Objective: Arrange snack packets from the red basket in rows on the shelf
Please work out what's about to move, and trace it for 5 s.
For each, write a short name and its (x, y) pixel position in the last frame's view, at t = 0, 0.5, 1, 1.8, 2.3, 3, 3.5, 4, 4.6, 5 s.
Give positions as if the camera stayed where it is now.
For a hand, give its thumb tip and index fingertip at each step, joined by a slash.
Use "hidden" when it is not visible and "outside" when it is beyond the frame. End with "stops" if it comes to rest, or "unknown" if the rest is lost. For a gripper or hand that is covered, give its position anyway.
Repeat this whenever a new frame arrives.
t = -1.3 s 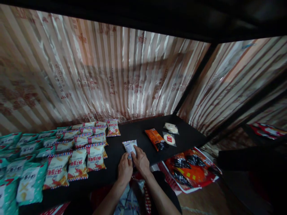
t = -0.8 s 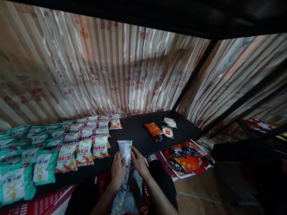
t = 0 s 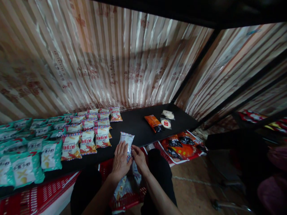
white snack packet with striped edges: (126, 144) (126, 144) (126, 146) (129, 150) (127, 151) (125, 156) (126, 156) (129, 148) (124, 148) (125, 146)
left hand: (129, 157)/(128, 144) (124, 157)/(126, 143) (120, 158)/(125, 146) (121, 160)/(126, 148) (123, 152)/(122, 148) (122, 151)/(122, 150) (122, 149)/(124, 150) (123, 151)/(124, 149) (121, 146)/(120, 145) (123, 143)/(121, 141)
right hand: (132, 149)/(130, 146) (130, 150)/(127, 148) (130, 153)/(127, 151) (131, 154)/(130, 152) (134, 153)/(135, 149) (133, 156)/(143, 145) (131, 159)/(133, 151) (132, 153)/(134, 150) (131, 153)/(133, 147) (129, 152)/(128, 148)

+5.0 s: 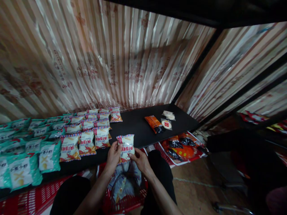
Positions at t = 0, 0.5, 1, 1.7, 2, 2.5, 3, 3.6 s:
white snack packet with striped edges: (126, 148) (126, 133) (122, 125) (118, 120) (118, 120) (117, 120) (117, 121) (116, 123)
left hand: (123, 145)/(121, 142) (123, 146)/(123, 139) (122, 139)/(122, 132) (118, 134)/(118, 127) (118, 134)/(117, 128) (118, 134)/(117, 128) (119, 137)/(120, 129) (124, 157)/(126, 149)
right hand: (129, 154)/(128, 149) (128, 139)/(128, 138) (125, 130)/(125, 130) (120, 125)/(121, 125) (120, 125)/(122, 121) (120, 125)/(122, 119) (121, 127)/(124, 122) (127, 148)/(122, 142)

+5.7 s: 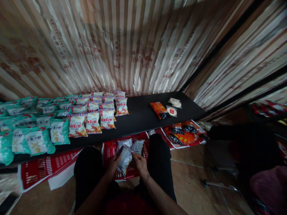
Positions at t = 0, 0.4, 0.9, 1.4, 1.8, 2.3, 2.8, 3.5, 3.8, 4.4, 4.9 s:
white snack packet with striped edges: (125, 159) (131, 160) (130, 158) (126, 151) (128, 150) (127, 146) (128, 143) (132, 142) (131, 143) (125, 140) (127, 145)
left hand: (123, 156)/(123, 158) (129, 156)/(129, 156) (128, 149)/(129, 149) (126, 146)/(124, 145) (125, 142)/(125, 143) (122, 138)/(124, 140) (123, 136)/(125, 137) (123, 137)/(124, 138) (122, 138)/(125, 138) (123, 138)/(124, 137) (123, 135)/(126, 136)

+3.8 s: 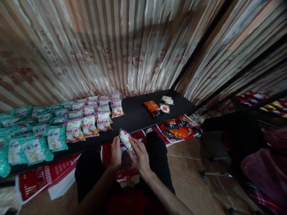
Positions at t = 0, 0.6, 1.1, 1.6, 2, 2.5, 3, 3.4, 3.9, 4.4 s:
white snack packet with striped edges: (127, 141) (121, 139) (123, 143) (127, 142) (131, 137) (128, 134) (127, 131) (125, 126) (123, 123) (123, 118)
left hand: (118, 137)/(121, 137) (118, 137)/(120, 136) (118, 135)/(122, 135) (122, 136)/(124, 134) (129, 142)/(128, 138) (128, 141)/(125, 137) (126, 137)/(123, 134) (124, 133)/(121, 131) (121, 131)/(119, 128) (120, 130)/(118, 125)
right hand: (130, 149)/(129, 139) (125, 155)/(121, 143) (131, 145)/(132, 136) (130, 145)/(128, 142) (134, 140)/(132, 138) (131, 138)/(129, 133) (130, 136)/(128, 134) (128, 132)/(127, 130) (127, 128)/(125, 126) (126, 124)/(126, 122)

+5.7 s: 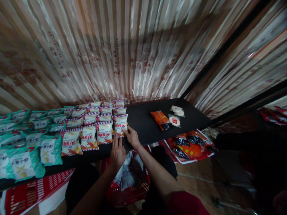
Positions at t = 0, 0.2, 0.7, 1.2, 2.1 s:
left hand: (122, 146)/(123, 137) (122, 146)/(123, 136) (122, 147)/(123, 136) (122, 145)/(122, 134) (126, 162)/(131, 157)
right hand: (124, 130)/(124, 127) (125, 130)/(127, 123) (125, 130)/(126, 123) (124, 130)/(126, 123) (133, 151)/(132, 143)

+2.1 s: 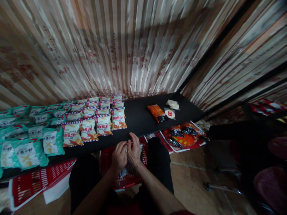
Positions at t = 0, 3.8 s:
left hand: (124, 150)/(128, 146) (119, 152)/(120, 155)
right hand: (131, 141)/(129, 134) (138, 149)/(136, 152)

